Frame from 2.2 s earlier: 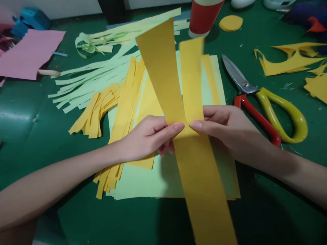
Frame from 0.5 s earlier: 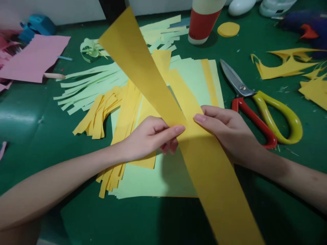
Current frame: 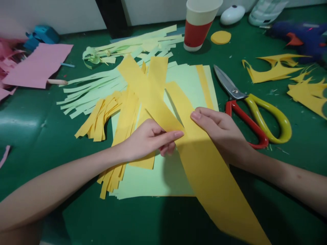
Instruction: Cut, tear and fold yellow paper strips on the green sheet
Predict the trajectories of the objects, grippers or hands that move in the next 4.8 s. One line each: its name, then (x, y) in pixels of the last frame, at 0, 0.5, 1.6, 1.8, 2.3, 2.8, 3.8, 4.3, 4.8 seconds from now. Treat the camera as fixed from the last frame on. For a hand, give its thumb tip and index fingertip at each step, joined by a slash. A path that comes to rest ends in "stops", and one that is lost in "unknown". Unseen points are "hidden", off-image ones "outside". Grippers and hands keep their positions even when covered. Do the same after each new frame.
long yellow paper strip: (174, 126) (174, 125) (174, 129) (174, 126) (173, 127) (170, 122) (170, 113) (168, 109) (169, 97)
long yellow paper strip: (197, 133) (200, 129) (199, 135) (201, 137) (200, 135) (194, 124) (192, 105) (191, 98) (189, 86)
left hand: (183, 134)/(167, 157) (185, 137)/(168, 158) (187, 145)/(168, 161) (188, 144)/(169, 162) (189, 147)/(169, 163) (185, 148)/(157, 151) (185, 142)/(171, 160) (186, 148)/(172, 162) (184, 139)/(173, 156)
right hand: (189, 114)/(202, 130) (189, 115)/(203, 131) (188, 121)/(208, 135) (192, 118)/(209, 134) (191, 120)/(209, 136) (191, 122)/(210, 136) (193, 119)/(206, 136) (190, 121)/(207, 136) (190, 121)/(206, 136)

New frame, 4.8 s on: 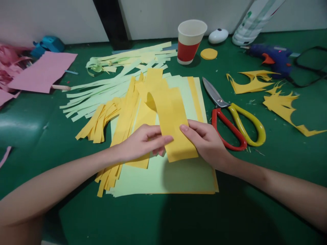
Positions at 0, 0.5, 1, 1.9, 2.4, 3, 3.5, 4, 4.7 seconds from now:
long yellow paper strip: (161, 105) (155, 110) (146, 112) (182, 168) (185, 161) hidden hidden hidden hidden
long yellow paper strip: (175, 99) (182, 92) (187, 82) (193, 169) stops
left hand: (173, 141)/(165, 156) (172, 134)/(162, 156) (171, 135)/(161, 158) (180, 204)/(154, 238) unknown
right hand: (179, 126)/(192, 139) (180, 124)/(190, 139) (188, 117)/(194, 133) (177, 125)/(184, 146) (236, 63)/(228, 79) unknown

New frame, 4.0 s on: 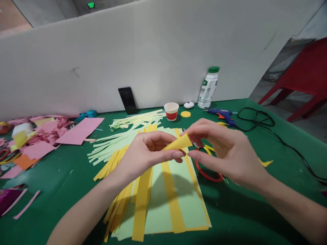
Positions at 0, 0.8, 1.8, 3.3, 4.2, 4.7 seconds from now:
long yellow paper strip: (145, 178) (148, 166) (153, 192) (150, 192) (139, 203) (142, 196)
left hand: (185, 154)/(184, 149) (181, 156)/(187, 160) (181, 153)/(182, 154) (184, 153)/(186, 163) (184, 172)/(176, 189) (186, 169)/(187, 184)
right hand: (185, 152)/(182, 141) (188, 153)/(190, 156) (183, 154)/(186, 160) (186, 149)/(191, 157) (198, 160)/(201, 165) (185, 163)/(196, 172)

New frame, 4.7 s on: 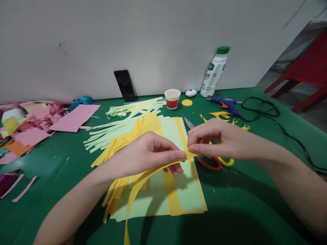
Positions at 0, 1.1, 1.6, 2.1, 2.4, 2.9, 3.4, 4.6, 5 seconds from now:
long yellow paper strip: (139, 184) (135, 185) (137, 181) (143, 193) (143, 205) (147, 177) (140, 184) (133, 193) (129, 195)
left hand: (189, 157)/(189, 172) (166, 165)/(162, 182) (160, 156)/(160, 177) (169, 172)/(162, 197) (168, 185)/(161, 209) (171, 178)/(163, 187) (172, 174)/(167, 191) (173, 179)/(166, 196) (171, 177)/(166, 196)
right hand: (187, 151)/(199, 160) (198, 141)/(206, 146) unknown

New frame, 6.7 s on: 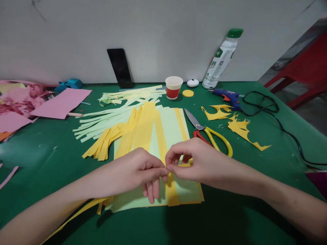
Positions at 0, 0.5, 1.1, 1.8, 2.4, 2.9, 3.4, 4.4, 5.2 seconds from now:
long yellow paper strip: (128, 189) (126, 183) (129, 165) (142, 174) (158, 161) (164, 161) (164, 161) (166, 165) (163, 161)
left hand: (171, 175)/(160, 197) (171, 174)/(161, 193) (156, 164)/(151, 178) (173, 168)/(167, 188) (171, 164)/(167, 181) (169, 167)/(161, 185) (170, 170)/(161, 185) (169, 174)/(156, 187) (166, 168)/(156, 183)
right hand: (172, 168)/(168, 174) (183, 170)/(183, 171) (214, 148)/(221, 150) (175, 164)/(173, 172) (194, 153)/(201, 161) (203, 153)/(215, 160) (195, 153)/(204, 161) (191, 163)/(189, 167) (187, 147)/(186, 152)

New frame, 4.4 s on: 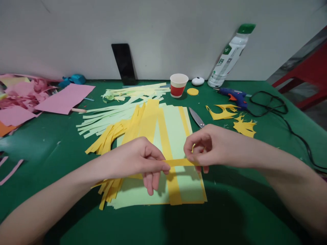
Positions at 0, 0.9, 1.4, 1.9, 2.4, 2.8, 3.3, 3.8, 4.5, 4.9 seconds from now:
long yellow paper strip: (171, 163) (168, 160) (173, 169) (157, 151) (155, 145) (168, 156) (175, 152) (176, 151) (172, 167) (185, 157)
left hand: (174, 173)/(161, 186) (172, 167)/(161, 181) (176, 172)/(163, 195) (161, 158)/(145, 177) (157, 153)/(145, 169) (171, 161)/(160, 178) (168, 161)/(162, 174) (169, 160)/(161, 175) (173, 173)/(164, 188) (164, 164)/(158, 177)
right hand: (197, 163)/(196, 166) (194, 146)/(192, 152) (183, 170)/(183, 175) (223, 141)/(231, 148) (240, 122)/(249, 125) (172, 155)/(172, 163) (193, 150)/(199, 159) (198, 148)/(211, 156) (172, 167)/(171, 172) (192, 156)/(195, 163)

